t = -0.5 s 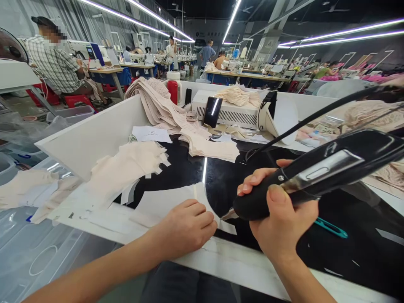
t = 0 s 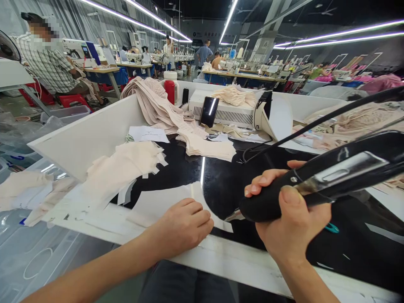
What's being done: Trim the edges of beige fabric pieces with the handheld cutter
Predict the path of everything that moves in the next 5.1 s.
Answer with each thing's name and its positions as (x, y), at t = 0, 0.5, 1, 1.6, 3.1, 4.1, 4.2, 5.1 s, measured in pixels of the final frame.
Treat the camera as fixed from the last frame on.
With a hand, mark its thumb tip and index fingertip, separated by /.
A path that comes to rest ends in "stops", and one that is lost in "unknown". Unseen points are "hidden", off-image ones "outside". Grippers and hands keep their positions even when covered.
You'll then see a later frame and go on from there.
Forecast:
black handheld electric cutter: (322, 179) (337, 179) (322, 178) (321, 174) (324, 177) (288, 160) (286, 159) (254, 155)
beige fabric piece: (169, 203) (173, 207) (167, 202) (168, 200) (169, 198) (181, 222) (180, 222) (176, 222)
left hand: (208, 219)/(207, 224) (215, 224)/(215, 229) (204, 220)/(205, 224) (204, 216)/(205, 221) (203, 212)/(206, 215) (207, 213)/(215, 203) (207, 214)/(214, 204) (201, 210)/(210, 200)
right hand: (274, 178)/(291, 165) (276, 181)/(291, 168) (270, 180)/(287, 167) (268, 176)/(284, 163) (268, 181)/(286, 167) (253, 161)/(263, 162) (250, 161)/(261, 161) (226, 159)/(237, 157)

